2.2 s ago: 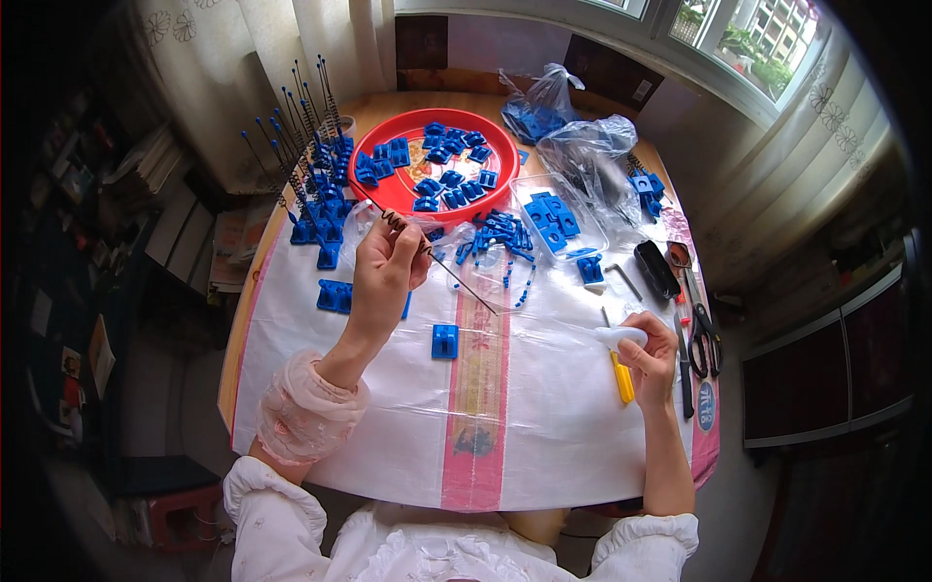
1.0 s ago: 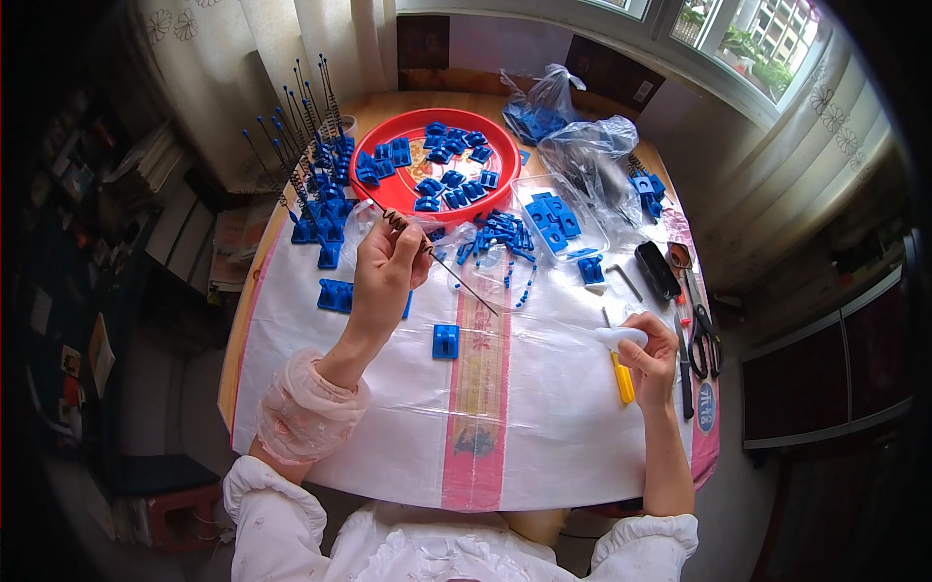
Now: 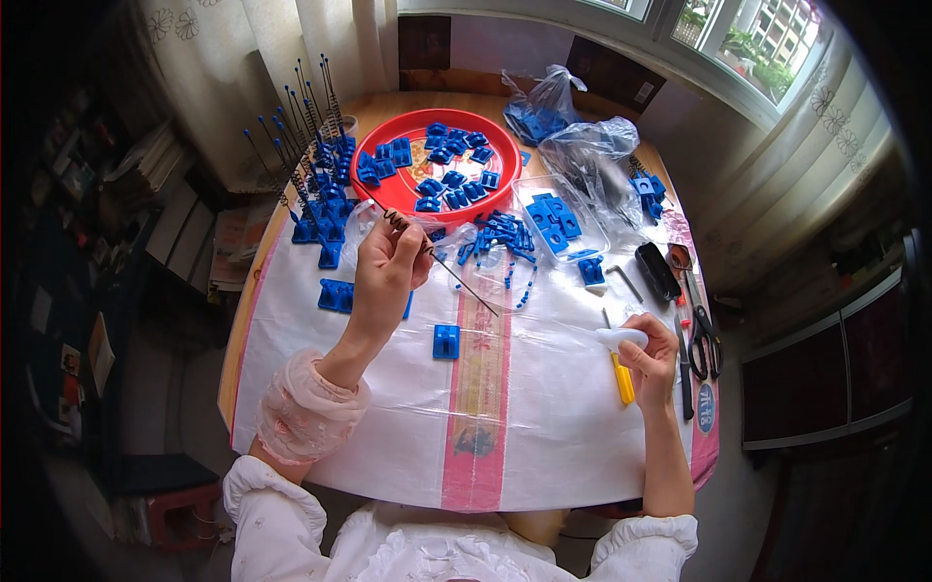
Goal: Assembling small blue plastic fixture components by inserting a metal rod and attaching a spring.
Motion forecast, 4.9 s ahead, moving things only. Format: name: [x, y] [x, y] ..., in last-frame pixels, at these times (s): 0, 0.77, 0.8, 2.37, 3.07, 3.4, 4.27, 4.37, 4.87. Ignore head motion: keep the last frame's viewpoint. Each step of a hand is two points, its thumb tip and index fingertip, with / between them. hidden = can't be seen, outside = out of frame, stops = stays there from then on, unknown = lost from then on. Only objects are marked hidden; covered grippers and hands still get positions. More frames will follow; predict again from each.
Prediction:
small white glue bottle: [622, 339] [623, 340] [622, 340] [623, 340] [624, 339] [624, 339] [623, 339] [623, 338] [637, 321]
right hand: [621, 344]/[624, 337] [621, 345]/[624, 337] [620, 345]/[624, 337] [621, 345]/[624, 337] [620, 344]/[625, 337] [621, 345]/[625, 337] [622, 346]/[624, 337] [622, 344]/[625, 337] [644, 325]/[640, 314]

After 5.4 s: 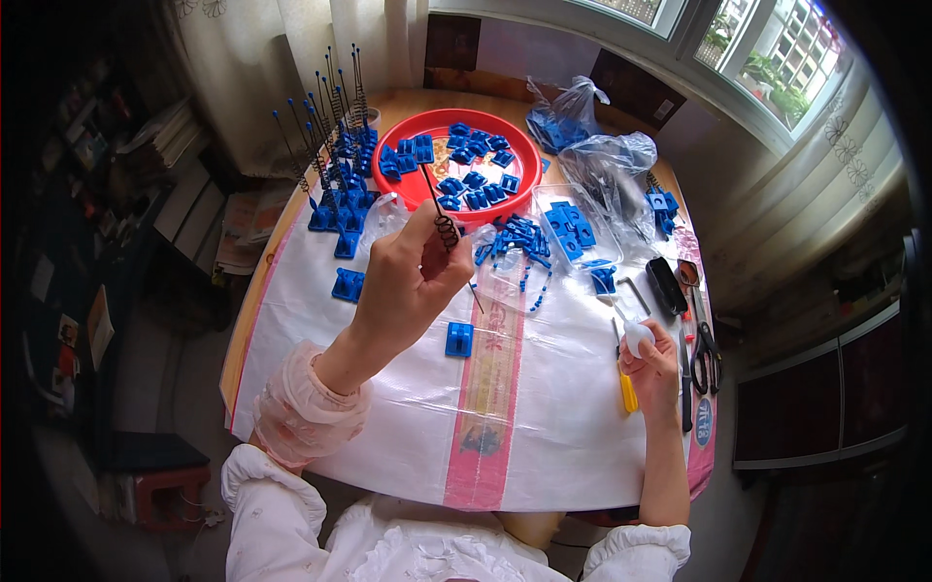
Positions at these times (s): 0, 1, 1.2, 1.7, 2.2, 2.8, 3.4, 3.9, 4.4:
black metal rod with coil spring: [449, 234] [433, 221] stops
small white glue bottle: [636, 336] [610, 355] stops
left hand: [468, 242]/[444, 246] [449, 225]/[442, 230] stops
right hand: [643, 338]/[637, 332] [605, 364]/[607, 349] stops

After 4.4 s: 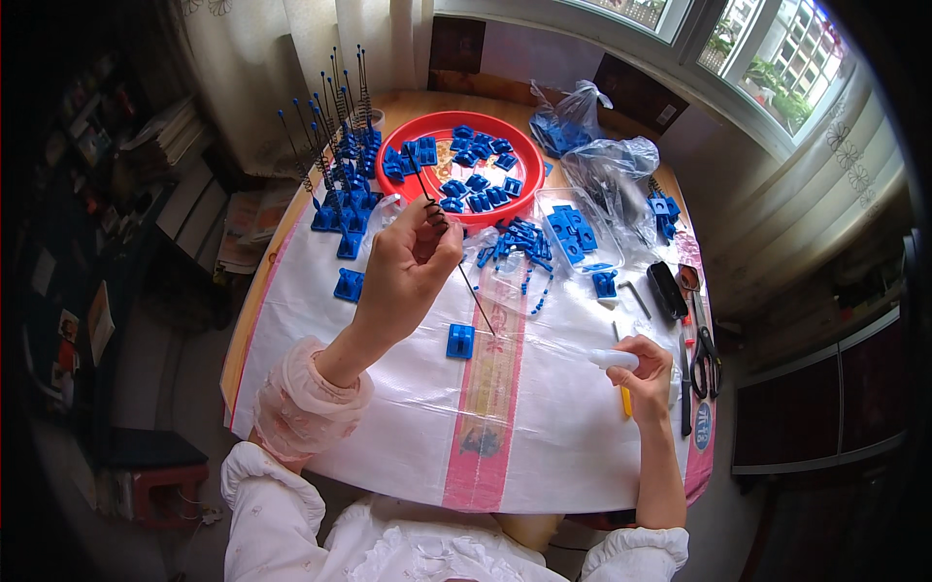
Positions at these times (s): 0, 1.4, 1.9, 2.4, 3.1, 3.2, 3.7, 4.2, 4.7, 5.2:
black metal rod with coil spring: [441, 226] [477, 265] [477, 267] [479, 265] [473, 262] stops
small white glue bottle: [615, 359] [698, 326] [664, 303] [641, 304] stops
crumpled white tissue: hidden [647, 361] [647, 361] [647, 361] [645, 354] [647, 347] [528, 368] [496, 365] [506, 360] [515, 445]
left hand: [458, 231]/[453, 236] [489, 279]/[469, 268] [492, 280]/[470, 275] [493, 277]/[471, 270] [488, 277]/[466, 271] [489, 276]/[466, 268] [488, 274]/[473, 255] stops
right hand: [606, 372]/[613, 355] [678, 327]/[683, 316] [643, 305]/[651, 299] [638, 305]/[649, 298] [640, 359]/[643, 350] [657, 353]/[659, 349] [534, 356]/[536, 354] [504, 358]/[504, 351] [513, 346]/[516, 343] [532, 422]/[534, 419]

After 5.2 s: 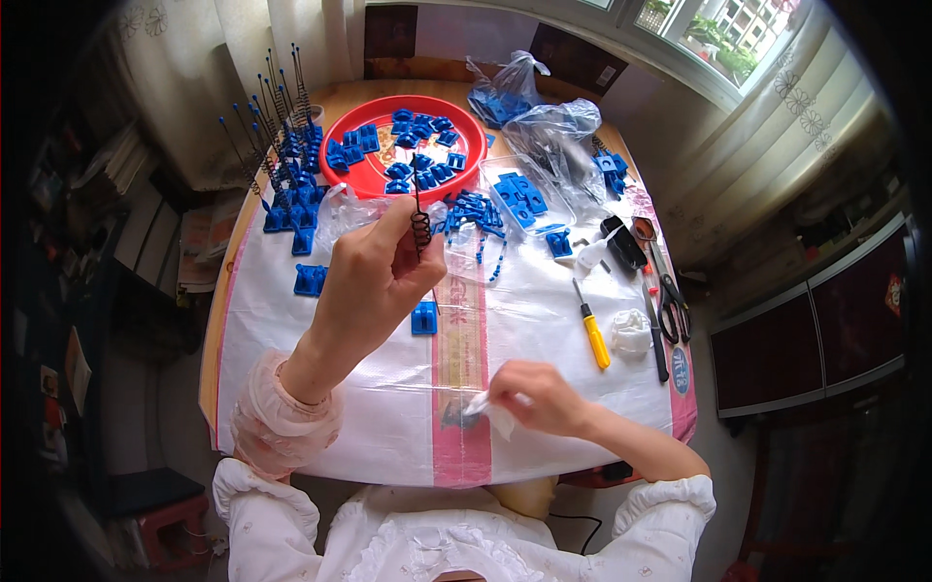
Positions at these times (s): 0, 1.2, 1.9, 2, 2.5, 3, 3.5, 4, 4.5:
black metal rod with coil spring: [421, 230] [446, 245] [555, 209] [572, 203] [578, 204] [599, 202] [582, 252] [554, 271] [538, 280]
crumpled white tissue: [492, 410] [606, 289] hidden hidden hidden hidden hidden hidden hidden
left hand: [435, 244]/[417, 231] [464, 257]/[445, 251] [464, 235]/[462, 230] [466, 243]/[467, 240] [474, 249]/[475, 250] [475, 249]/[486, 237] [471, 340]/[479, 332] [459, 336]/[468, 330] [458, 335]/[471, 334]
right hand: [506, 387]/[507, 383] [456, 307]/[458, 291] [530, 253]/[530, 252] [544, 245]/[544, 247] [553, 245]/[551, 246] [563, 238]/[561, 242] [545, 275]/[546, 272] [499, 307]/[505, 298] [495, 306]/[495, 302]

